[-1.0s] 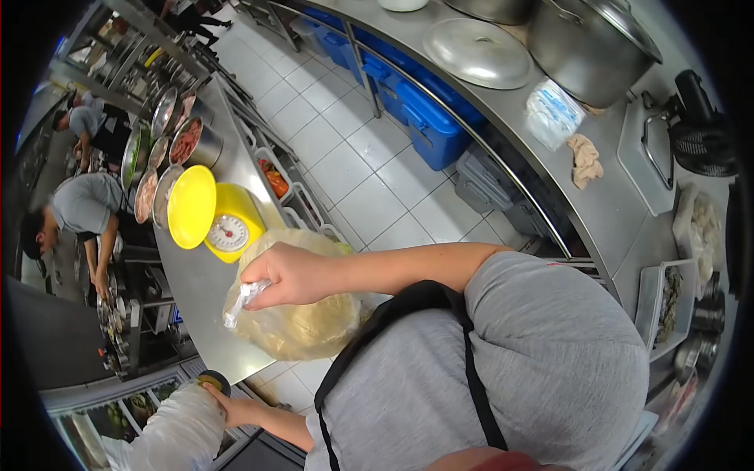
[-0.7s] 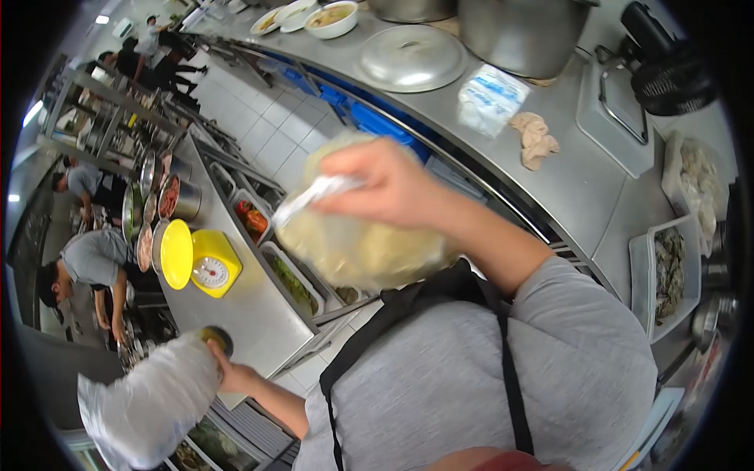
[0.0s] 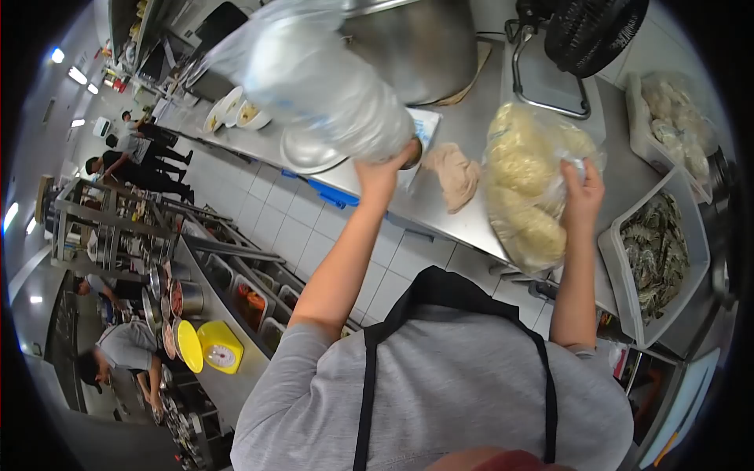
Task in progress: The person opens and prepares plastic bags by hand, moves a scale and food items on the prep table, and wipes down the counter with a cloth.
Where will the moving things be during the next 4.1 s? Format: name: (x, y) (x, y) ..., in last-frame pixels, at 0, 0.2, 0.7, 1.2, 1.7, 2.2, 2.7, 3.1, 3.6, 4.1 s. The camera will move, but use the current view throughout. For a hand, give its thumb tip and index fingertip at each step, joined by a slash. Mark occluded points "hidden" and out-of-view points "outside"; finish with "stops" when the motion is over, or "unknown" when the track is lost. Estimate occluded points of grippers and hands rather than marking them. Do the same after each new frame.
clear bag of yellow noodles: (533, 183) (526, 180) (520, 161) (506, 167) (507, 172) (470, 174) stops
tall plastic-wrapped roll of bags: (324, 88) (407, 53) (447, 47) (453, 51) stops
yellow kitchen scale: (210, 346) (210, 346) (210, 346) (210, 346) (210, 346) (210, 346) (209, 345) (244, 258) (345, 161) (353, 158)
flat blue-printed pack of plastic bags: (419, 139) (419, 139) (419, 139) (412, 135) (419, 138) (419, 138) (419, 138) (419, 138) (419, 138) (415, 120)
left hand: (413, 147)/(384, 128) (459, 121)/(419, 102) (479, 112)/(438, 85) (437, 154)/(408, 130) (221, 329)/(213, 347) (217, 353)/(209, 353) (225, 354)/(222, 352) (249, 278)/(245, 269) (342, 188)/(333, 171) (341, 183)/(336, 171)
right hand: (563, 158)/(565, 167) (540, 165)/(552, 179) (534, 139)/(547, 159) (533, 137)/(534, 136) (527, 160)/(537, 150) (226, 321)/(221, 308) (225, 356)/(214, 322) (263, 278)/(259, 251) (354, 198)/(368, 162) (418, 133)/(418, 124)

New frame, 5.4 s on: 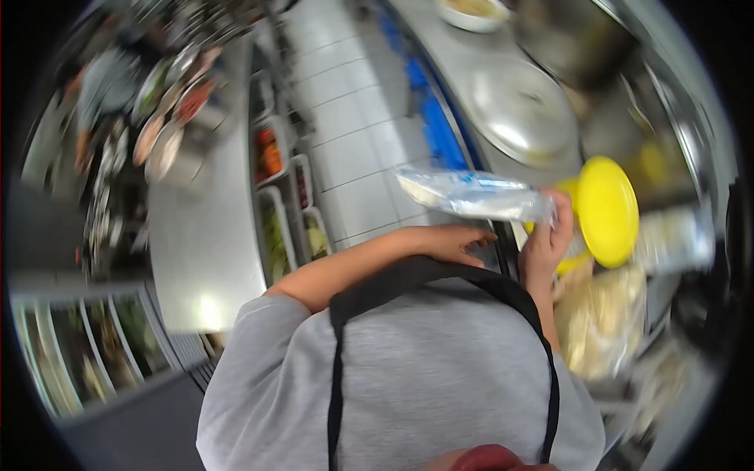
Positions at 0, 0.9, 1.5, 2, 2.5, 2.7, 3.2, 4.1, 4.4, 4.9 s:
flat blue-printed pack of plastic bags: (474, 194) (554, 264) (396, 205) (337, 207) (308, 189) (317, 160) (342, 111) outside outside outside
beige cloth: (573, 280) (550, 308) (214, 251) (164, 238) (178, 235) (177, 297) (200, 278) (282, 22) outside outside
left hand: (481, 270)/(494, 237) (543, 307)/(559, 295) (238, 277)/(227, 270) (170, 233)/(157, 239) (184, 241)/(171, 242) (191, 292)/(178, 296) (208, 268)/(194, 284) (287, 12)/(276, 13) outside outside
right hand: (537, 218)/(539, 198) (581, 295)/(587, 279) (400, 219)/(385, 199) (301, 207)/(296, 195) (277, 180)/(268, 172) (296, 137)/(284, 132) (340, 74)/(330, 72) outside outside outside

